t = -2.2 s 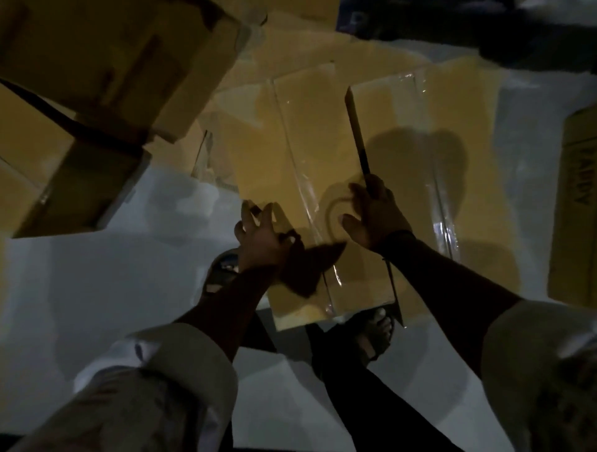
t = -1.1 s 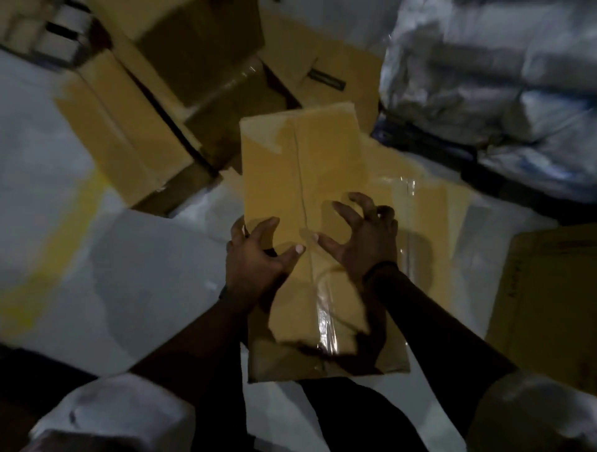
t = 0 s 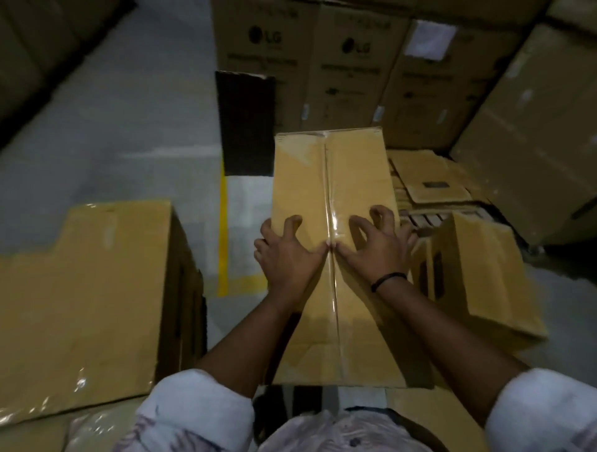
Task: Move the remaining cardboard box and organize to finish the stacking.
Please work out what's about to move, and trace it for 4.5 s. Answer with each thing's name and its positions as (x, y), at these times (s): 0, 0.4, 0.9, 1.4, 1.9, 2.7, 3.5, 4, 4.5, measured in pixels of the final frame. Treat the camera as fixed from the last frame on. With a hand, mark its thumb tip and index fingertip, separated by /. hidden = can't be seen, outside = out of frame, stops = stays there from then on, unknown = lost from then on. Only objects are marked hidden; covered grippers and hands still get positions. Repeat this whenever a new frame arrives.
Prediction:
taped cardboard box with a scuffed corner: (336, 253) (235, 233) (215, 177) (225, 118) (154, 89) (43, 87) outside outside outside
left hand: (329, 240)/(297, 219) (220, 213)/(175, 209) (207, 156)/(169, 152) (218, 99)/(185, 99) (140, 72)/(107, 75) (22, 73)/outside outside outside outside
right hand: (332, 244)/(351, 221) (224, 214)/(236, 196) (209, 158)/(215, 147) (219, 105)/(220, 97) (142, 77)/(142, 71) (19, 76)/outside outside outside outside

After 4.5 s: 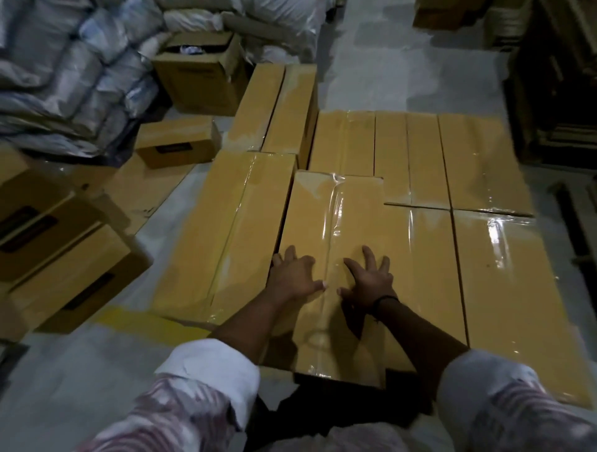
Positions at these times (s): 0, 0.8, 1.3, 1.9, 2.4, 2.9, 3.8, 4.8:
taped cardboard box with a scuffed corner: (331, 270) (317, 278) (305, 288) (321, 278) (322, 278) (318, 271) (318, 279) (224, 328)
left hand: (326, 286)/(310, 257) (295, 369)/(302, 301) (262, 375)/(283, 308) (256, 353)/(276, 294) (255, 348)/(275, 294) (254, 342)/(273, 294) (255, 319)/(246, 286) outside
right hand: (339, 292)/(346, 261) (319, 354)/(339, 313) (317, 383)/(331, 333) (325, 365)/(331, 325) (327, 363)/(333, 324) (326, 357)/(331, 322) (290, 327)/(298, 298) (25, 398)/(34, 374)

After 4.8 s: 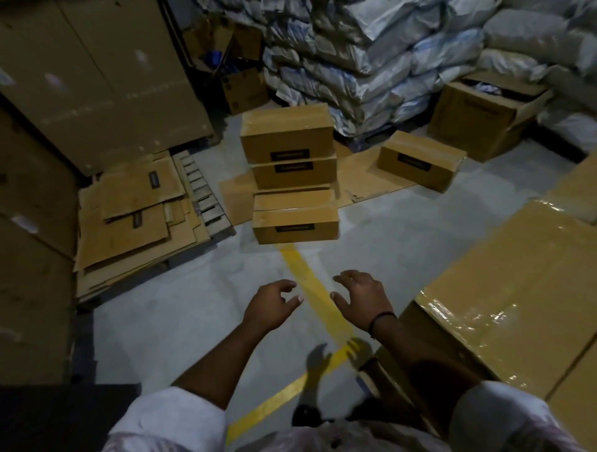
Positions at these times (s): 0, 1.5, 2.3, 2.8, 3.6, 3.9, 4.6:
taped Crompton cardboard box: (296, 216) (296, 216) (296, 216) (293, 217) (271, 190) (244, 167) (281, 151)
left hand: (303, 296)/(295, 282) (291, 172)/(286, 176) (289, 188)/(284, 199) (300, 208)/(287, 216) (267, 178)/(252, 189) (241, 145)/(221, 156) (275, 121)/(258, 119)
right hand: (332, 294)/(335, 279) (304, 162)/(302, 160) (292, 180)/(287, 180) (299, 200)/(292, 199) (263, 170)/(259, 170) (239, 145)/(232, 141) (282, 124)/(291, 119)

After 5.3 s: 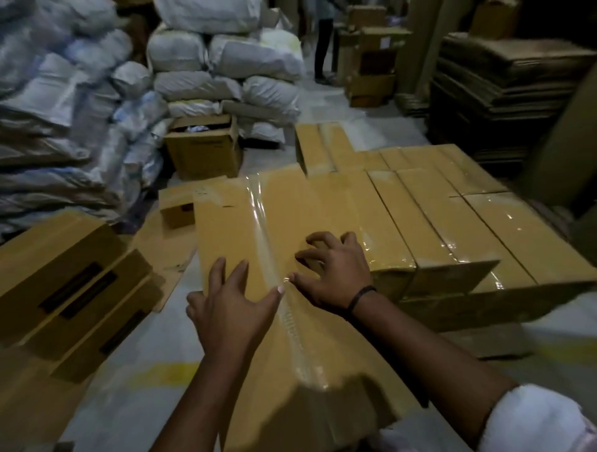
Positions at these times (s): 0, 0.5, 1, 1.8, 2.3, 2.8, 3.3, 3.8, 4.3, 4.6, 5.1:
taped Crompton cardboard box: (289, 303) (458, 320) outside outside (548, 215) (514, 212) (524, 213) (529, 213) (534, 211) (531, 205) (529, 205)
left hand: (281, 285)/(244, 259) (480, 294)/(422, 252) outside outside/(560, 201) (547, 207)/(515, 200) (517, 232)/(497, 214) (540, 254)/(506, 225) (533, 275)/(512, 233) (531, 273)/(513, 234) (525, 265)/(513, 232) (523, 263)/(514, 235)
right hand: (290, 273)/(298, 252) (481, 283)/(478, 263) outside outside (549, 206)/(542, 202) (524, 224)/(511, 208) (536, 239)/(525, 221) (557, 258)/(543, 237) (573, 267)/(546, 240) (567, 260)/(544, 237) (561, 257)/(541, 238)

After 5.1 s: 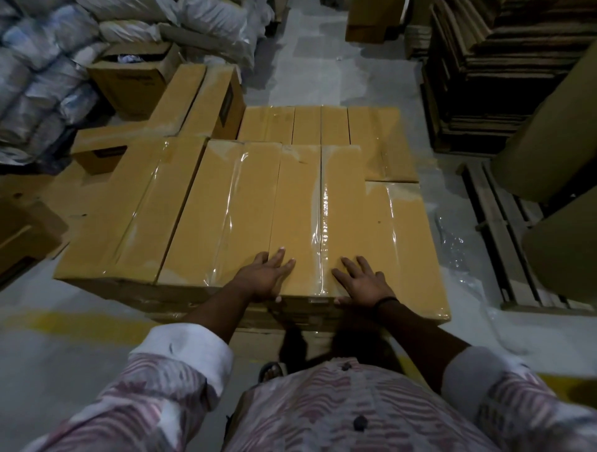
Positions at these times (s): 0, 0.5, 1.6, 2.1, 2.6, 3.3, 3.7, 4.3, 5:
left hand: (278, 298)/(293, 258) (278, 297)/(290, 258) (283, 294)/(287, 260) (292, 294)/(283, 263) (292, 299)/(284, 265) (300, 302)/(288, 264) (293, 314)/(284, 293) (247, 345)/(237, 332) outside
right hand: (337, 298)/(335, 267) (335, 296)/(333, 269) (337, 293)/(335, 270) (338, 299)/(336, 276) (337, 286)/(343, 262) (351, 300)/(347, 267) (352, 300)/(349, 279) (275, 330)/(269, 311) (11, 394)/(10, 375)

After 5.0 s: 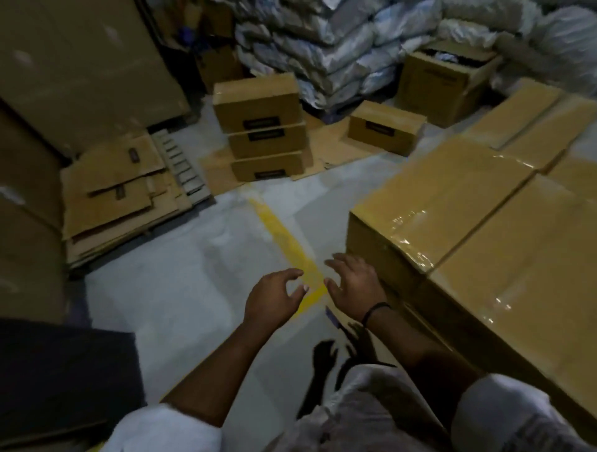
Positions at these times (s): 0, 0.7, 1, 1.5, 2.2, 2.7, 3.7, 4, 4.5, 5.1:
taped Crompton cardboard box: (257, 103) (257, 103) (257, 103) (257, 103) (257, 103) (257, 105) (283, 91) (298, 84) (345, 77) (441, 68)
left hand: (305, 283)/(300, 271) (238, 183)/(235, 181) (235, 147)/(233, 146) (238, 106)/(238, 108) (245, 84)/(244, 87) (257, 87)/(246, 97) (264, 57)/(254, 61) (284, 50)/(278, 51) (339, 36)/(334, 33) (443, 22)/(447, 16)
right hand: (326, 282)/(326, 267) (251, 173)/(252, 168) (248, 136)/(250, 134) (251, 98)/(255, 95) (253, 71)/(252, 70) (255, 71)/(251, 70) (282, 59)/(282, 56) (290, 48)/(300, 50) (340, 35)/(351, 42) (442, 26)/(454, 37)

